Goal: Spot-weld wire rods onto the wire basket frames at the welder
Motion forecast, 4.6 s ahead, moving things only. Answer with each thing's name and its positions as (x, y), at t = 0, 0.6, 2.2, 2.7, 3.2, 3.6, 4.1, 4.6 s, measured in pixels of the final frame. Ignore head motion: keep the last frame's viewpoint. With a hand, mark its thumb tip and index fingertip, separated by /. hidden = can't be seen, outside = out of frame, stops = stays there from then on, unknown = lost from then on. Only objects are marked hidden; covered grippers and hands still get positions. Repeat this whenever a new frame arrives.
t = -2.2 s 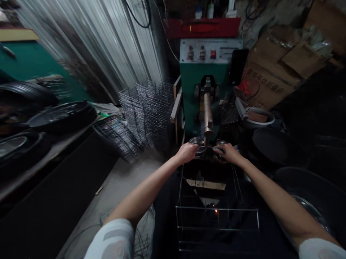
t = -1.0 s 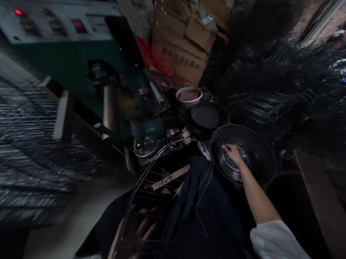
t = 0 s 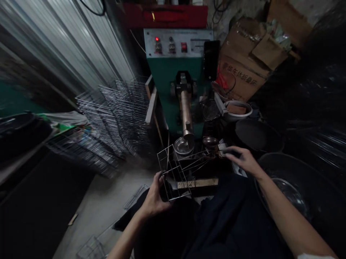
wire basket frame: (185, 168) (177, 166) (174, 158) (179, 172) (166, 162) (168, 161) (156, 153) (155, 147)
curved wire rod: (208, 157) (188, 154) (192, 148) hidden hidden hidden hidden hidden
curved wire rod: hidden hidden hidden hidden (275, 184) (191, 168) (188, 159) (187, 155)
left hand: (172, 199)/(165, 172) (165, 197)/(160, 169) (160, 183)/(153, 158) (166, 197)/(158, 170) (156, 197)/(141, 166) (156, 196)/(139, 161) (142, 189)/(122, 153) (140, 180)/(120, 144)
right hand: (228, 155)/(225, 154) (199, 157)/(191, 156) (219, 148)/(218, 145) (271, 192)/(272, 196) (268, 179)/(269, 180) (200, 168)/(193, 166) (198, 159)/(189, 158) (198, 156)/(188, 155)

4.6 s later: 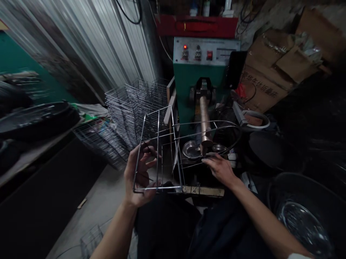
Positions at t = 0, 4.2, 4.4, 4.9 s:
wire basket frame: (173, 150) hidden hidden (198, 185)
curved wire rod: hidden outside outside (252, 171)
right hand: (210, 164)/(201, 161) outside outside (274, 175)/(269, 180)

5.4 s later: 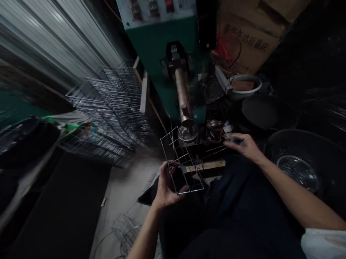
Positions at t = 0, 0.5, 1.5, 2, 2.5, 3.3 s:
wire basket frame: (187, 158) (186, 154) (187, 141) (188, 139) stops
curved wire rod: (214, 147) (208, 143) (200, 134) (201, 132) stops
left hand: (186, 185)/(173, 163) (186, 178)/(174, 158) (186, 162)/(176, 143) (186, 159)/(176, 140) stops
right hand: (224, 142)/(235, 147) (215, 140)/(225, 143) (204, 131)/(214, 134) (204, 128)/(213, 132) (204, 128)/(212, 131) (209, 125)/(217, 129)

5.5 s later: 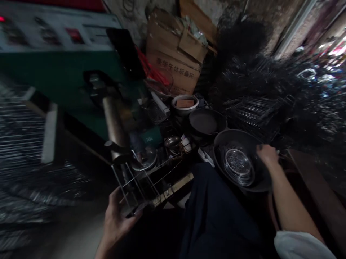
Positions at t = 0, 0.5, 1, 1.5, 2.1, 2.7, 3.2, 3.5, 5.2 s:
curved wire rod: (261, 147) (180, 148) (158, 164) (157, 161) (156, 159) (160, 160) (157, 159) (155, 158) hidden
left hand: (142, 204)/(125, 186) (141, 212)/(126, 192) (141, 217)/(121, 197) (141, 211)/(121, 192) (143, 209)/(123, 189) (139, 209)/(124, 186) (139, 210)/(123, 186) (140, 207)/(123, 187) (139, 211)/(118, 192)
right hand: (256, 147)/(258, 150) (192, 140)/(200, 143) (167, 151)/(179, 153) (166, 148)/(176, 150) (165, 146)/(175, 148) (170, 146)/(179, 151) unknown

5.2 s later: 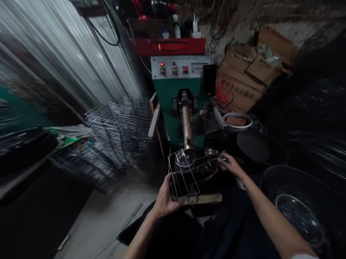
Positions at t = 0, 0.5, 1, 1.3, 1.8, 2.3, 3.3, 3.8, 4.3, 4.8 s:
wire basket frame: (190, 176) (202, 209) (188, 211) (187, 213) (190, 190) (190, 183) (192, 176) (191, 176) (191, 175) (191, 173)
left hand: (184, 197)/(175, 174) outside/(165, 191) (175, 250)/(166, 209) outside/(164, 208) (188, 227)/(175, 191) (190, 213)/(178, 182) unknown
right hand: (217, 159)/(219, 162) (221, 166)/(227, 183) (217, 175)/(225, 190) (220, 180)/(222, 191) (222, 170)/(223, 167) (208, 162)/(216, 166) (205, 156)/(213, 159) (205, 156)/(213, 159) (207, 155)/(211, 156) (210, 162)/(209, 161)

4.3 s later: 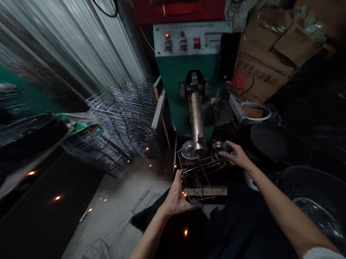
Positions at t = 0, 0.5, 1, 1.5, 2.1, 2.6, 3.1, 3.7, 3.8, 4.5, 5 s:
wire basket frame: (200, 174) (199, 171) (197, 170) (197, 168) (196, 164) (218, 204) (228, 257) (216, 245) (217, 245) (215, 238) (218, 231)
left hand: (200, 205)/(187, 168) (198, 200)/(187, 169) (196, 195)/(183, 167) (195, 191)/(184, 164) (195, 187)/(185, 162) (191, 240)/(187, 210) outside/(163, 255) (187, 171)/(190, 166) (189, 170)/(192, 167) (189, 168)/(190, 171) (188, 165)/(188, 169)
right hand: (219, 152)/(224, 153) (221, 160)/(220, 158) (213, 156)/(218, 159) (212, 154)/(217, 157) (212, 152)/(218, 155) (258, 174)/(253, 163) (232, 177)/(225, 175) (218, 166)/(214, 167) (217, 166)/(214, 166) (213, 165)/(212, 165) (212, 163)/(212, 164)

